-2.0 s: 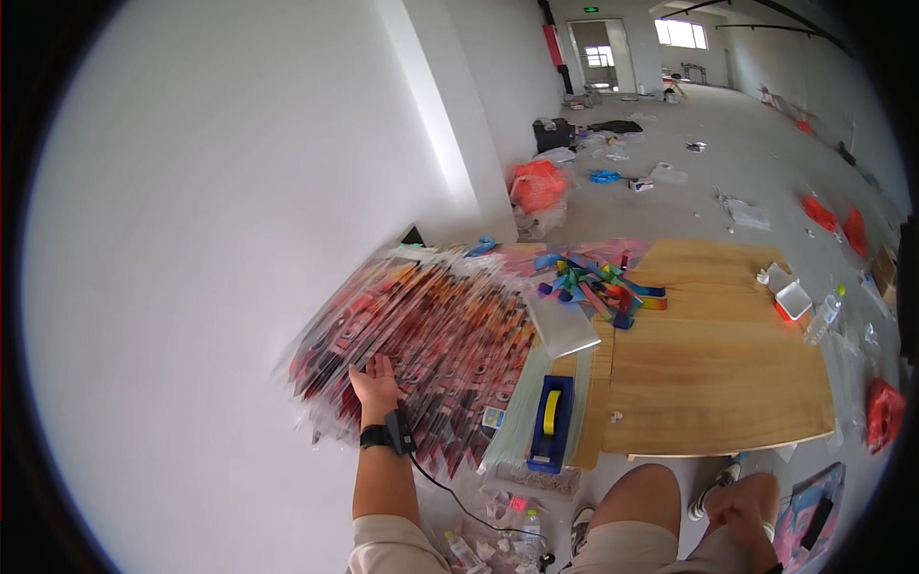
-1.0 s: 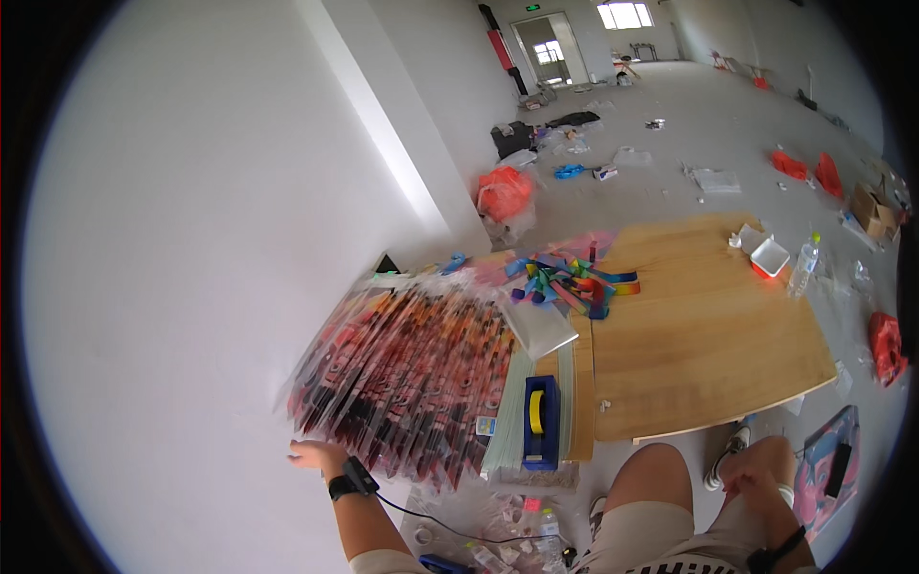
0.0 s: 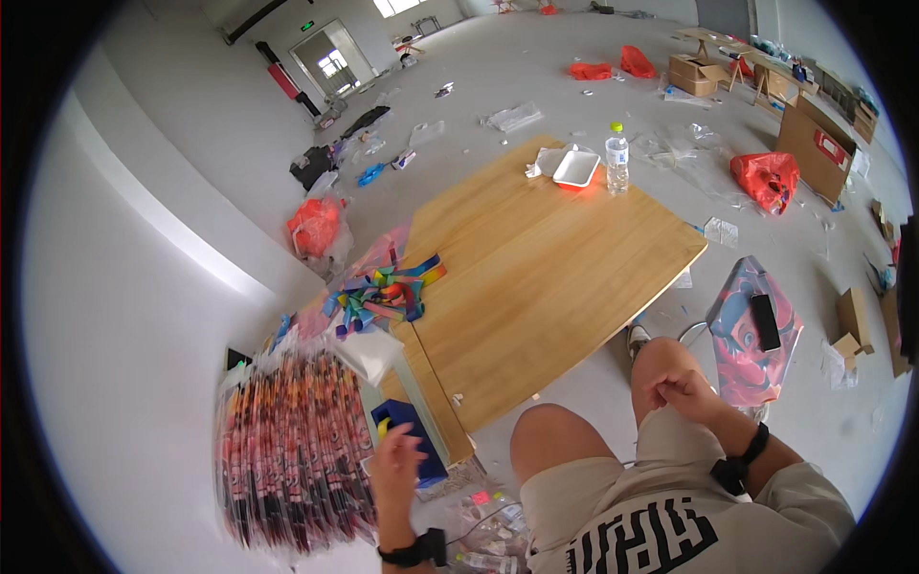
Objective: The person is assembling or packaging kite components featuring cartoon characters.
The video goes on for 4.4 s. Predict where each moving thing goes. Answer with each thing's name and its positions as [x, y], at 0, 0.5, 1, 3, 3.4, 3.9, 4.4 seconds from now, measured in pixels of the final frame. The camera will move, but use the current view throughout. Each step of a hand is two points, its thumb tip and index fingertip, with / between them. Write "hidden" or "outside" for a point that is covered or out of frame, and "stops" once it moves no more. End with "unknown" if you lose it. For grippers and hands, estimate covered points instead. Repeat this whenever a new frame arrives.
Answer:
small white earbud: [458, 399] [450, 396] [648, 418] hidden [655, 433] hidden hidden
left hand: [412, 446]/[406, 429] [453, 395]/[446, 394] [644, 418]/[635, 417] [608, 430]/[614, 417] [659, 442]/[663, 417] [469, 410]/[464, 410] [421, 422]/[416, 416]
right hand: [659, 389]/[646, 391] [672, 410]/[660, 409] [653, 431]/[646, 413] unknown

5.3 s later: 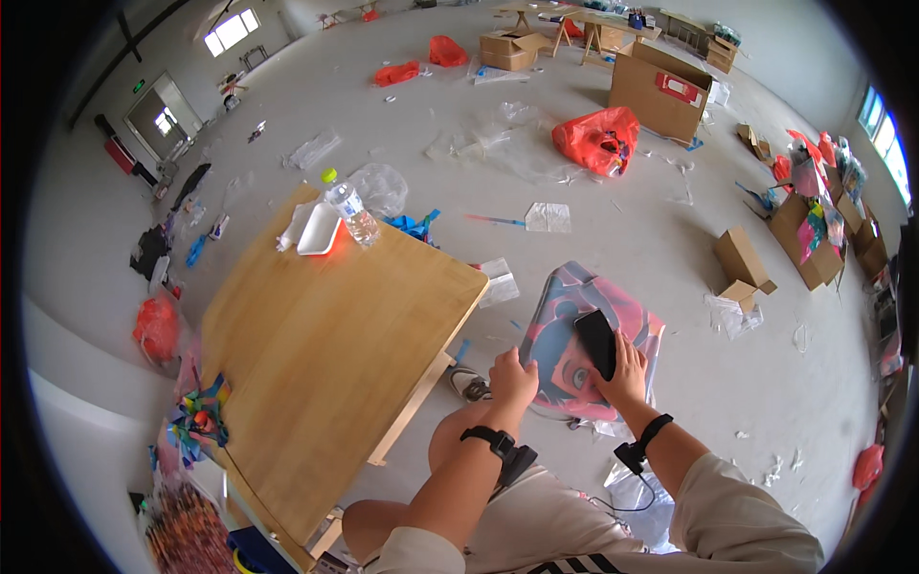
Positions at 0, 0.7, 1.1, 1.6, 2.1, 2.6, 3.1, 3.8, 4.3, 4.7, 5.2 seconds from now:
pink cartoon kite sheet: [582, 349] [577, 349] [570, 345] [570, 345] [569, 344] [567, 343] [566, 344] [607, 348] [600, 364] [604, 372] [609, 374]
black smartphone: [597, 343] [595, 339] [595, 340] [595, 340] hidden hidden hidden [623, 277] [527, 303] [563, 329] [590, 341]
left hand: [532, 359]/[514, 348] [521, 361]/[521, 366] [511, 342]/[505, 346] [512, 342]/[505, 349] [508, 341]/[502, 347] [512, 340]/[506, 343] [535, 348]/[519, 346] [579, 385]/[581, 357] [584, 397]/[590, 359] [584, 393]/[593, 353] [577, 379]/[570, 358]

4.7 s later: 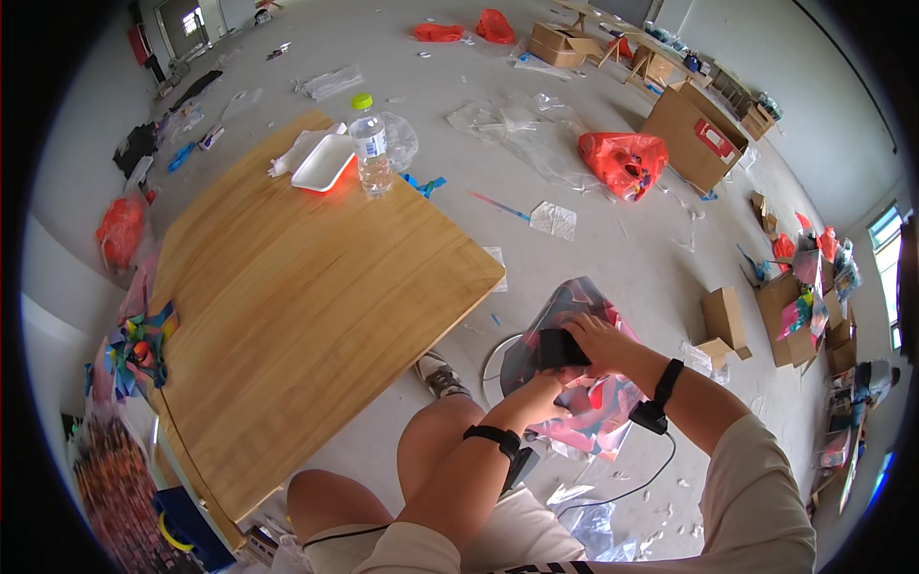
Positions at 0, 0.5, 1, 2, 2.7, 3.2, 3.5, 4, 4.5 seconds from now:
pink cartoon kite sheet: [592, 400] [596, 404] [607, 401] outside [283, 366] [313, 349] [314, 344] stops
black smartphone: [563, 347] [585, 366] [595, 360] stops
left hand: [567, 417]/[586, 379] [564, 402]/[560, 378] [581, 405]/[579, 389] unknown
right hand: [581, 372]/[564, 324] [603, 359]/[579, 348] [640, 374]/[629, 350] [699, 403]/[691, 387] [413, 249]/[421, 251] [439, 241]/[433, 216] [388, 404]/[369, 368] [371, 407]/[356, 365] [366, 403]/[353, 361]

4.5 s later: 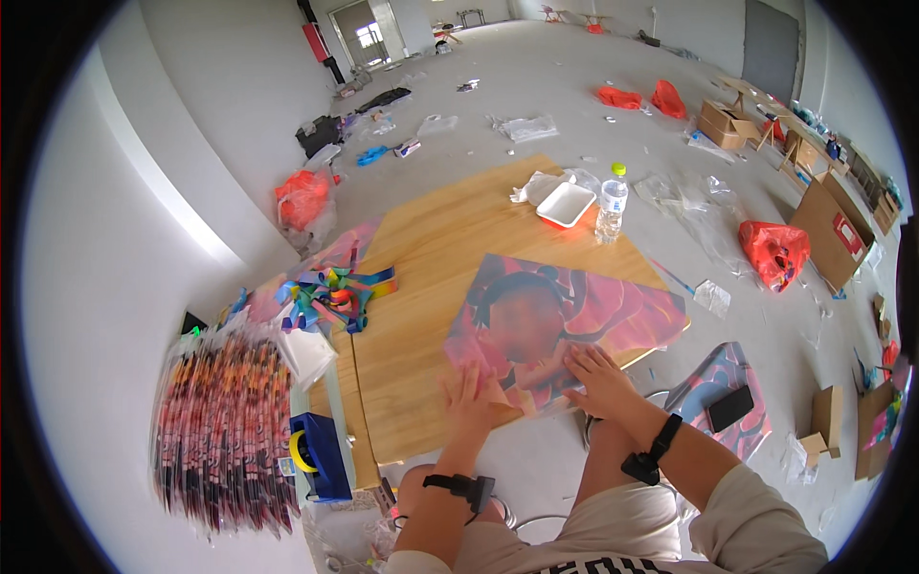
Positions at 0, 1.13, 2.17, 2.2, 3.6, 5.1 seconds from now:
pink cartoon kite sheet: [543, 333] [542, 325] [547, 328] [547, 329] [520, 319] [509, 316]
left hand: [492, 401]/[493, 373] [460, 367]/[447, 360] [481, 378]/[481, 377] [468, 383]/[468, 382] [512, 373]/[494, 340] unknown
right hand: [569, 392]/[570, 357] [558, 394]/[562, 355] [556, 393]/[557, 360] [555, 393]/[556, 359] [544, 388]/[544, 356] [547, 416]/[532, 390]

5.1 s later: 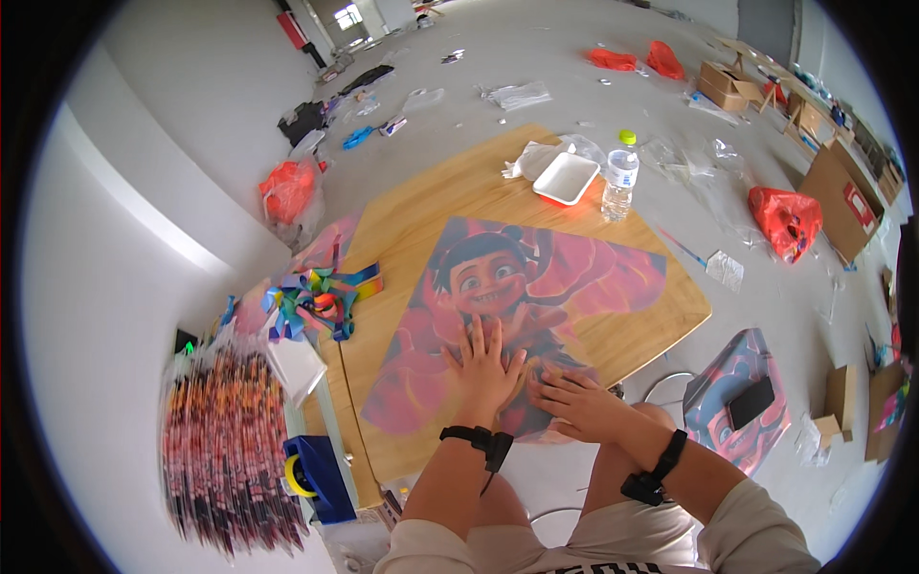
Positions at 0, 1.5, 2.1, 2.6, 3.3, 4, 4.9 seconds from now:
small white earbud: [349, 459] hidden hidden outside hidden hidden hidden
right hand: [556, 426]/[537, 399] [603, 466]/[591, 472] [588, 480]/[582, 478] outside/[509, 573] unknown

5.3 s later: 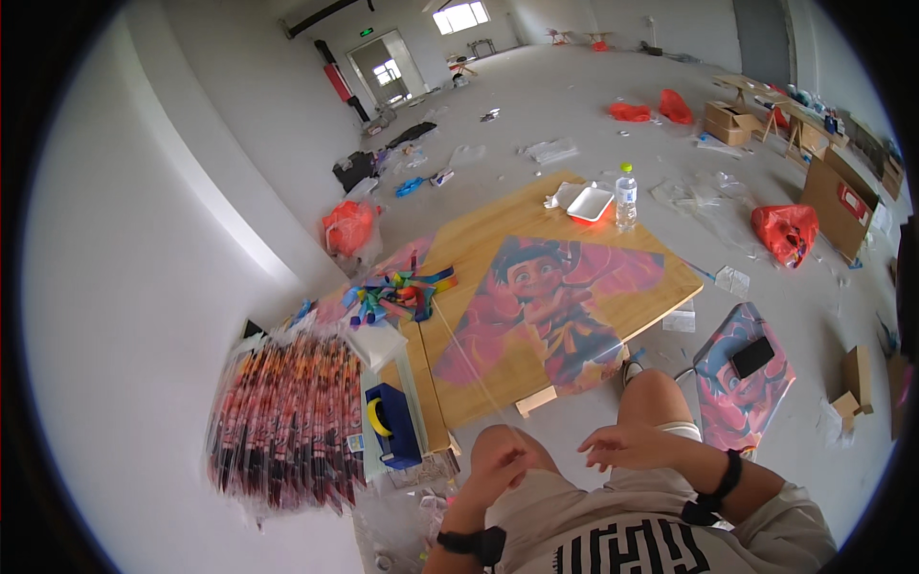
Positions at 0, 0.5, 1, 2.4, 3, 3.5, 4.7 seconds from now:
thin pale kite rod: [472, 367] [501, 358] [562, 324] [548, 288] [541, 282] [542, 284] [561, 293]
left hand: [530, 457]/[529, 461] [550, 428]/[547, 428] [550, 409]/[547, 400] [560, 327]/[555, 306] [554, 329]/[550, 306] [553, 328]/[550, 306] [434, 472]/[424, 459]
right hand: [594, 456]/[588, 453] [580, 446]/[579, 448] [594, 392]/[601, 398] [579, 337]/[576, 330] [567, 335]/[568, 326] [567, 333]/[568, 321] [605, 336]/[604, 328]

